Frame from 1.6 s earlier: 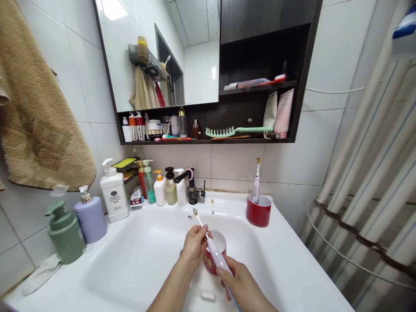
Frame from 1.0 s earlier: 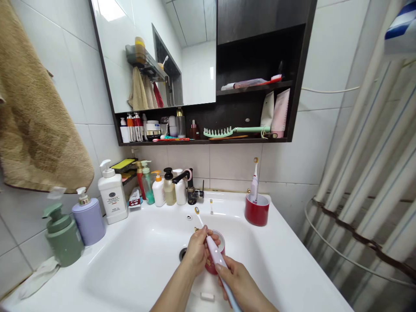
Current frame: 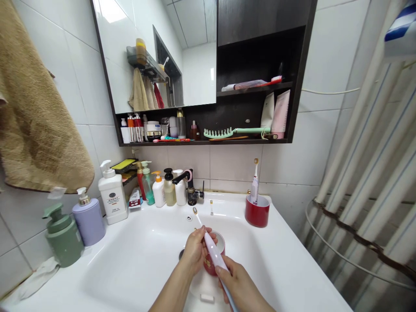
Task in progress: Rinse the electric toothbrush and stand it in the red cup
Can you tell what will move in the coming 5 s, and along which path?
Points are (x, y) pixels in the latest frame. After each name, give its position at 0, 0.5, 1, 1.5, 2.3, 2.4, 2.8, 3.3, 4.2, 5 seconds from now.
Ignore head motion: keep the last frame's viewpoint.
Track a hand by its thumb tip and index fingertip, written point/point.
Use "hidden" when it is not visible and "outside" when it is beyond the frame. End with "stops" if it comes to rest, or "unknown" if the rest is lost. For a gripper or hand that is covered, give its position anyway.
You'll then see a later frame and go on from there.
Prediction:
pink and blue electric toothbrush: (218, 259) (217, 260) (217, 260) (218, 261) (218, 261) (219, 261) (219, 261) (231, 221) (226, 215) (227, 184)
red cup with gold ornament: (215, 253) (215, 253) (215, 253) (215, 253) (215, 253) (215, 253) (215, 253) (215, 253) (228, 240) (233, 198)
toothbrush head with dark round tip: (198, 217) (198, 216) (199, 216) (198, 217) (199, 218) (199, 218) (199, 218) (246, 182) (221, 185) (220, 165)
left hand: (206, 225)/(208, 231) (207, 225)/(207, 231) (207, 225)/(207, 231) (207, 226)/(208, 231) (209, 227)/(209, 233) (209, 227)/(209, 234) (209, 227)/(211, 235) (206, 241)/(208, 240) (223, 240)/(228, 239) (230, 202)/(235, 198)
right hand: (216, 265)/(211, 267) (215, 264)/(209, 267) (214, 262)/(211, 268) (216, 264)/(212, 267) (216, 263)/(212, 268) (215, 263)/(212, 270) (215, 263)/(211, 269) (228, 215)/(226, 216) (225, 215)/(225, 212) (235, 209)/(237, 199)

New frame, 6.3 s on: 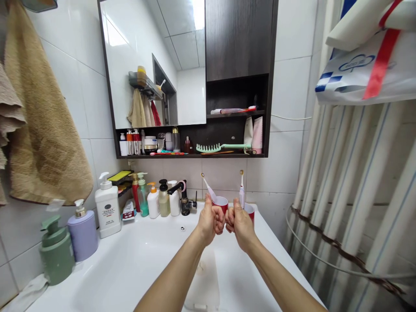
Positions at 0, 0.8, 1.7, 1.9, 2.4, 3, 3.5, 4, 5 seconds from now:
electric toothbrush with cartoon print: (242, 197) (243, 222) (208, 223) (207, 230) (219, 249) (214, 260) (209, 261) (208, 260) (211, 260)
red cup with gold ornament: (249, 214) (232, 238) (210, 247) (209, 248) (211, 253) stops
toothbrush head with yellow bristles: (242, 178) (256, 200) (193, 183) (193, 188) (204, 215) (197, 219) (190, 223) (187, 222) (198, 217)
left hand: (206, 195)/(220, 219) (212, 234)/(212, 234) (206, 207)/(204, 205) (203, 213)/(203, 210) (211, 232)/(213, 233) (203, 230)/(204, 231) (196, 230)/(197, 231) (193, 231)/(194, 230) (196, 220)/(195, 221)
right hand: (235, 201)/(234, 222) (232, 239)/(232, 236) (211, 260)/(213, 255) (213, 266)/(213, 253) (220, 268)/(216, 255) (211, 265)/(212, 273) (210, 264)/(208, 274) (207, 265)/(206, 273) (209, 268)/(210, 274)

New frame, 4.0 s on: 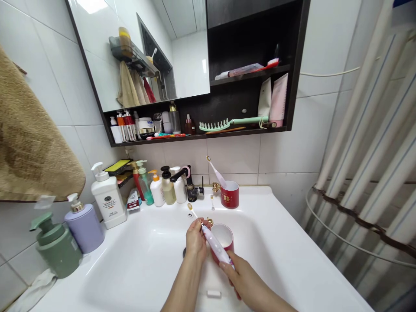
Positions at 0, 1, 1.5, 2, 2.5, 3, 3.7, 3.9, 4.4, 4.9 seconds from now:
toothbrush head with pale round tip: (212, 202) (212, 202) (212, 202) (209, 205) (193, 212) (193, 213) (194, 212) stops
toothbrush head with yellow bristles: (193, 212) (206, 204) (206, 204) stops
left hand: (201, 220)/(202, 220) (204, 208)/(203, 209) (214, 203)/(212, 202) (212, 211)/(211, 210) (201, 217)/(198, 222) (202, 215)/(199, 221) (205, 217)/(204, 222) (206, 217)/(205, 222) stops

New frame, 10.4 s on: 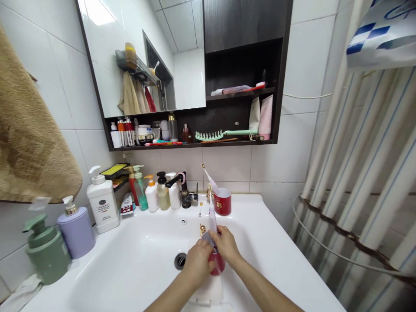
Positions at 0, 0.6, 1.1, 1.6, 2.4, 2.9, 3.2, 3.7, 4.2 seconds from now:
pink and blue electric toothbrush: (214, 186) (214, 186) (214, 186) (214, 186) (207, 224) (204, 231) (227, 231) (211, 257) (209, 261)
electric toothbrush with cartoon print: (213, 226) (232, 213) (252, 193) (243, 187) stops
red cup with gold ornament: (222, 202) (222, 202) (222, 202) (222, 194) (216, 242) (215, 263) (214, 251) stops
red cup with gold ornament: (216, 258) (234, 239) (253, 216) (244, 205) stops
toothbrush head with dark round tip: (206, 172) (206, 172) (206, 172) (206, 172) (194, 199) (197, 203) (222, 179) (190, 217) (188, 219)
toothbrush head with pale round tip: (211, 198) (232, 185) (253, 170) (242, 167) stops
left hand: (212, 262)/(217, 258) (230, 241)/(237, 241) (249, 215)/(254, 216) (233, 199)/(238, 197) (213, 246)/(218, 247) (211, 261)/(216, 262) (203, 239)/(207, 234) (197, 226)/(199, 229) (196, 228)/(196, 229)
right hand: (211, 229)/(211, 232) (231, 218)/(233, 226) (250, 199)/(253, 205) (245, 191)/(247, 192) (217, 229)/(215, 219) (202, 226)/(200, 227) (223, 215)/(218, 221) (209, 260)/(208, 266) (207, 260)/(207, 270)

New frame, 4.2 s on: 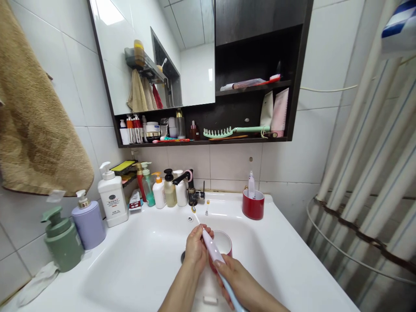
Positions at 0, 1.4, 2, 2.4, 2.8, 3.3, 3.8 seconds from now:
pink and blue electric toothbrush: (217, 260) (220, 253) (219, 251) (219, 251) (215, 257) (218, 258) (221, 256)
toothbrush head with dark round tip: (196, 216) (208, 206) (211, 200) (214, 206) stops
toothbrush head with yellow bristles: (207, 207) (207, 207) (207, 207) (206, 207) (195, 213) (196, 215) (200, 216)
left hand: (204, 225)/(204, 226) (208, 213)/(207, 214) (212, 206)/(211, 206) (205, 212)/(206, 215) (200, 218)/(199, 223) (204, 220)/(204, 227) (210, 222)/(211, 229)

